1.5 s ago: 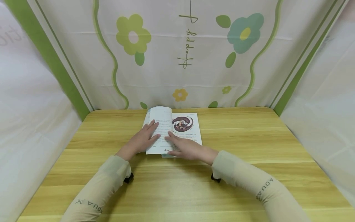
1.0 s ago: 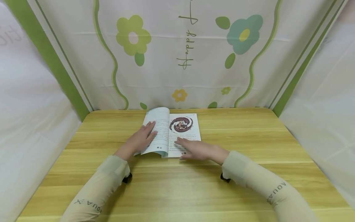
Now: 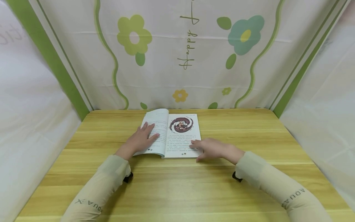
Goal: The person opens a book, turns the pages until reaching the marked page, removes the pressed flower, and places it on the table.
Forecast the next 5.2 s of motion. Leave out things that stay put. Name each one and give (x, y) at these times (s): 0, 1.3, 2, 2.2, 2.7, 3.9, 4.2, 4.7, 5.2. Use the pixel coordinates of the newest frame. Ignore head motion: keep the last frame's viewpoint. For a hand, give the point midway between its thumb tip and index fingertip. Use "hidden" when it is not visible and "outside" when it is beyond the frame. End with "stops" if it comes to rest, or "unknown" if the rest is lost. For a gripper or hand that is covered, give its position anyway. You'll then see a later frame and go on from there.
right hand: (193, 155) (197, 141) (193, 130) (186, 133) (174, 142) (163, 152) (168, 152) (183, 154) (192, 156)

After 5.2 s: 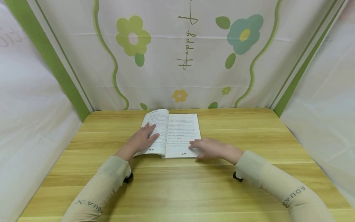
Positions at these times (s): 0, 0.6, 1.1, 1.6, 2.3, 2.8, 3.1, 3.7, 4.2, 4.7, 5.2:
right hand: (192, 156) (195, 155) (198, 153) (197, 150) (190, 130) (172, 144) (170, 146) (165, 148) (161, 150) (168, 146) (178, 141)

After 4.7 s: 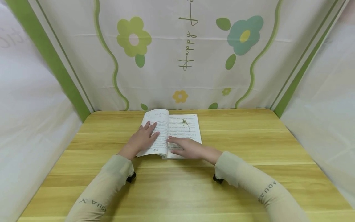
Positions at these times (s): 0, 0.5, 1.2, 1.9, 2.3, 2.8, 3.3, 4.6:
right hand: (168, 147) (178, 141) (189, 128) (189, 129) (189, 129) (190, 130) (192, 129) (191, 128)

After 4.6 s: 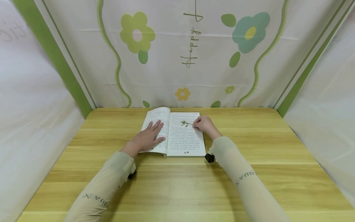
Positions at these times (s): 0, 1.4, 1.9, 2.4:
pressed flower sprig: (186, 123) (206, 118) (218, 118) (219, 122)
right hand: (194, 126) (209, 122) (220, 123) (224, 126)

